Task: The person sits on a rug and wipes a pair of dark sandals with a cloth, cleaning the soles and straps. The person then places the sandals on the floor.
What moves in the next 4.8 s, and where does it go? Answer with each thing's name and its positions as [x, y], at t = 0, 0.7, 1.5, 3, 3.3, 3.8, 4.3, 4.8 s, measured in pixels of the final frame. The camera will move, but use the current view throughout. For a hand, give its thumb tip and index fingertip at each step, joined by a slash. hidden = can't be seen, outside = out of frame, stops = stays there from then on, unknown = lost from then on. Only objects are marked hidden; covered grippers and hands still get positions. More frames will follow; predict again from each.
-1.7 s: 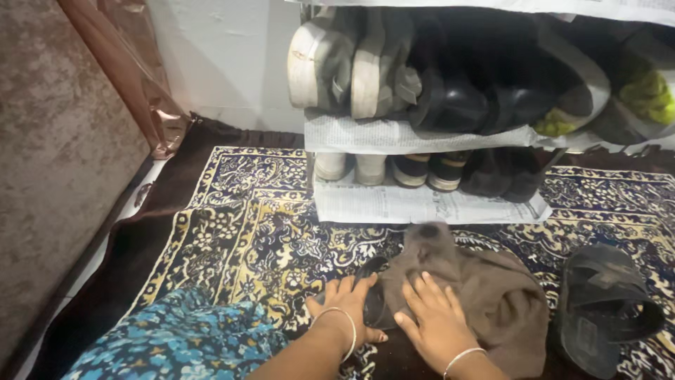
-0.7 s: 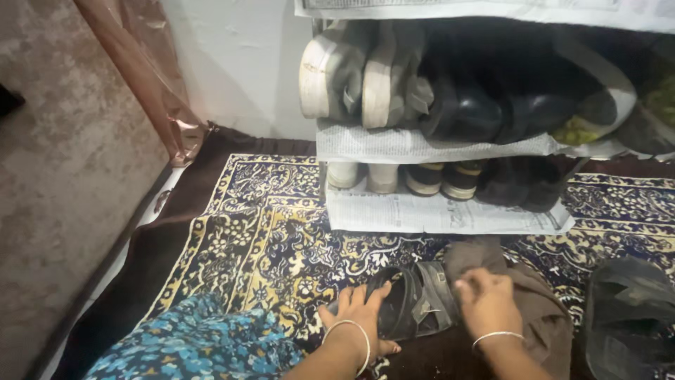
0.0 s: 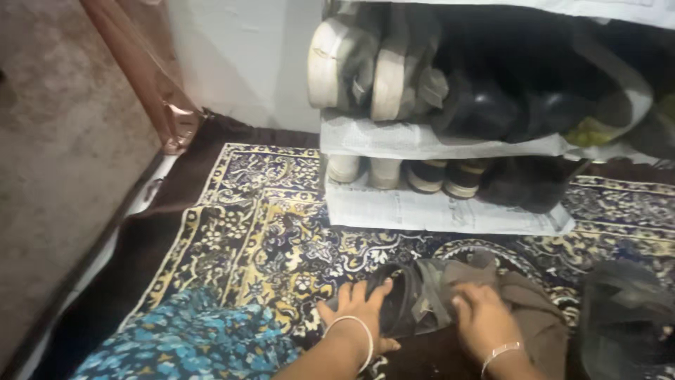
dark strapped sandal: [411, 300] [407, 293] [406, 296] [409, 304] [396, 295] [393, 292] [389, 296] [404, 291]
brown cloth: [512, 308] [503, 291] [500, 292] [497, 296] [492, 294] [487, 287] [492, 305] [505, 295]
left hand: [395, 347]/[385, 279] [398, 346]/[396, 281] [394, 352]/[392, 286] [394, 356]/[394, 289] [396, 347]/[396, 282] [391, 347]/[390, 283] stops
right hand: [455, 295]/[456, 284] [462, 294]/[457, 286] [452, 286]/[443, 271] [472, 309]/[463, 285] [436, 296]/[429, 271] [423, 269]/[416, 247] [429, 316]/[423, 292] [460, 289]/[464, 297]

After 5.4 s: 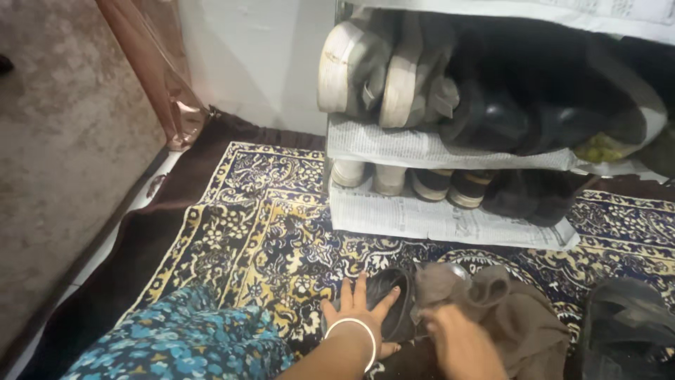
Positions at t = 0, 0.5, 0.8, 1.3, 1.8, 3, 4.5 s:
dark strapped sandal: [399, 301] [425, 295] [409, 328] [400, 314] [413, 315] [412, 317] [415, 304]
brown cloth: [501, 317] [515, 308] [492, 314] [496, 322] [488, 327] [488, 318] [488, 332]
left hand: [397, 352]/[394, 287] [373, 354]/[378, 274] [383, 353]/[366, 309] [374, 336]/[387, 293] [375, 342]/[385, 302] [369, 335]/[381, 293] [386, 370]/[373, 288]
right hand: [435, 325]/[433, 310] [528, 310]/[530, 313] [475, 309]/[493, 297] [433, 312]/[429, 282] [461, 324]/[460, 302] [473, 321]/[464, 292] [489, 320]/[488, 314]

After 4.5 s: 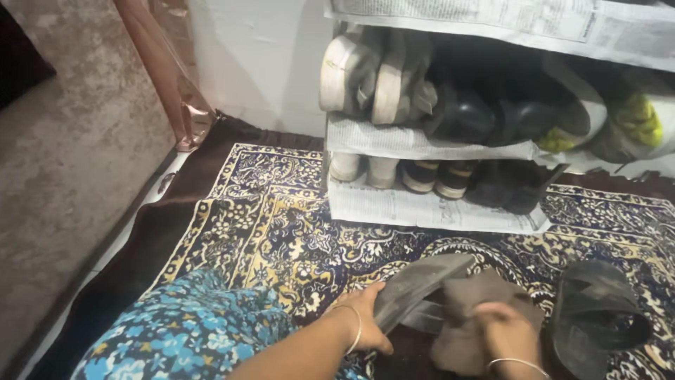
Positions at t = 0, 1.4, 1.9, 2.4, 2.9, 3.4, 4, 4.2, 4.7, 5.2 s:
dark strapped sandal: [417, 290] [432, 301] [415, 311] [421, 322] [413, 310] [408, 310] [400, 300] [400, 301] [403, 302] [428, 295]
brown cloth: [483, 315] [499, 294] [487, 311] [491, 314] [471, 323] stops
small white sticker: hidden hidden hidden [397, 309] [400, 293] [398, 288] [389, 277] [405, 271] [442, 256] [477, 242]
left hand: [392, 347]/[378, 278] [382, 331]/[406, 274] [403, 345]/[410, 263] [379, 266]/[400, 296] [371, 250]/[415, 276] [371, 234]/[398, 263] [357, 229]/[386, 263] [357, 228]/[388, 264] [365, 229]/[418, 269] [412, 304]/[410, 262]
right hand: [484, 307]/[483, 301] [479, 286]/[488, 275] [440, 303]/[449, 288] [480, 292]/[487, 283] [428, 301]/[432, 274] [400, 290]/[397, 275] [401, 288]/[397, 274] [400, 287]/[395, 275] [399, 282]/[400, 272] [488, 247]/[485, 250]

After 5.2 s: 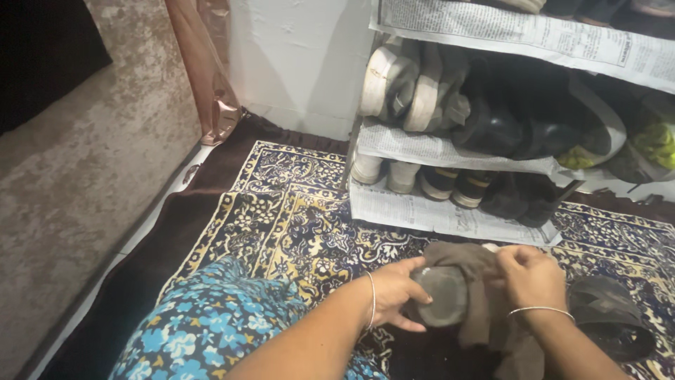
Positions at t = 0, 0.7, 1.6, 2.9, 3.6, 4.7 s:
dark strapped sandal: [443, 294] [432, 297] [422, 284] [462, 301] [452, 301] [459, 292]
brown cloth: [487, 301] [487, 301] [501, 287] [552, 325] [555, 318] [516, 328]
small white sticker: [490, 248] hidden hidden [430, 363] stops
left hand: [430, 302]/[426, 264] [426, 313]/[434, 279] [431, 313]/[431, 287] [426, 317]/[425, 293] [423, 303]/[423, 291] [423, 268]/[431, 275]
right hand: [501, 254]/[497, 256] [440, 285]/[434, 272] [445, 282]/[443, 271] [556, 303]/[572, 290] [504, 310]/[495, 282] [509, 346]/[493, 329]

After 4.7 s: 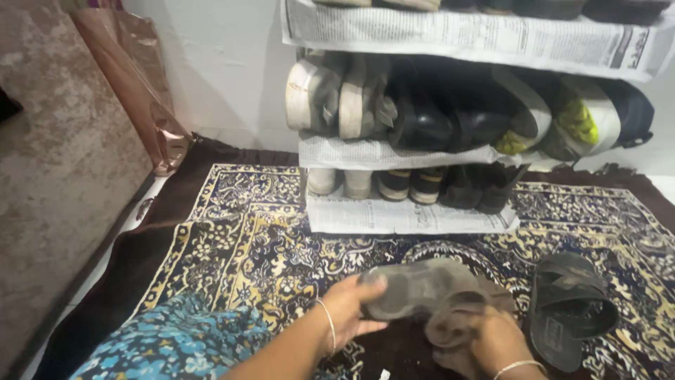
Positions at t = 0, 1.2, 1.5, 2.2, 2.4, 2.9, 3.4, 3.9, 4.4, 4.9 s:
dark strapped sandal: [417, 288] [379, 283] [399, 285] [385, 236] [377, 237] [357, 238] [352, 236] [310, 260] [307, 264] [302, 259]
brown cloth: [466, 319] [452, 289] [457, 311] [484, 274] [386, 237] [377, 231] [372, 252] [380, 285] [388, 292] [380, 286]
left hand: [377, 271]/[390, 275] [362, 304]/[368, 274] [352, 302]/[357, 262] [374, 257]/[361, 233] [382, 268]/[375, 255] [359, 256]/[357, 227] [332, 254]/[338, 240] [293, 263]/[304, 228] [281, 264]/[280, 246] [282, 262]/[282, 246]
right hand: [480, 332]/[464, 317] [440, 284]/[424, 254] [474, 303]/[476, 287] [483, 288]/[484, 269] [386, 270]/[379, 245] [358, 197]/[361, 186] [378, 206]/[377, 197] [349, 239]/[351, 230] [358, 257]/[362, 248] [333, 252]/[329, 230]

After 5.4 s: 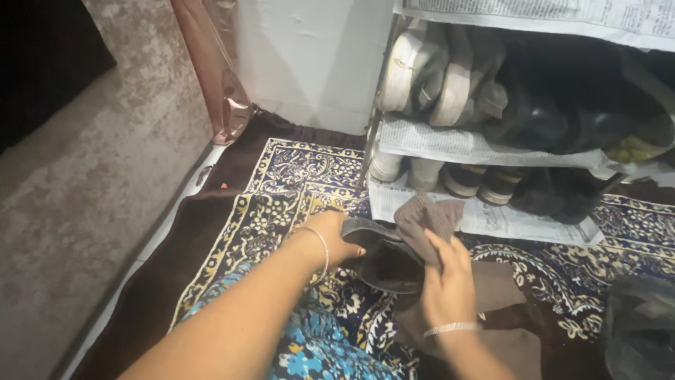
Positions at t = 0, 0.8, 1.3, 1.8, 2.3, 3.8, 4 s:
dark strapped sandal: [386, 254] [379, 250] [379, 262] [399, 264] [458, 323] [456, 307] [438, 318]
brown cloth: [456, 280] [459, 290] [467, 283] [468, 284] [501, 300] [580, 317] [491, 290]
left hand: [361, 252]/[351, 239] [363, 246]/[352, 240] [355, 264]/[364, 245] [365, 267]/[372, 245] [419, 309]/[397, 249] [432, 376]/[406, 270] outside/[403, 280]
right hand: [433, 267]/[432, 238] [402, 303]/[408, 282] [421, 273]/[400, 240] [455, 271]/[435, 237] [500, 298]/[496, 272] [647, 295]/[647, 307] [509, 299]/[499, 273]

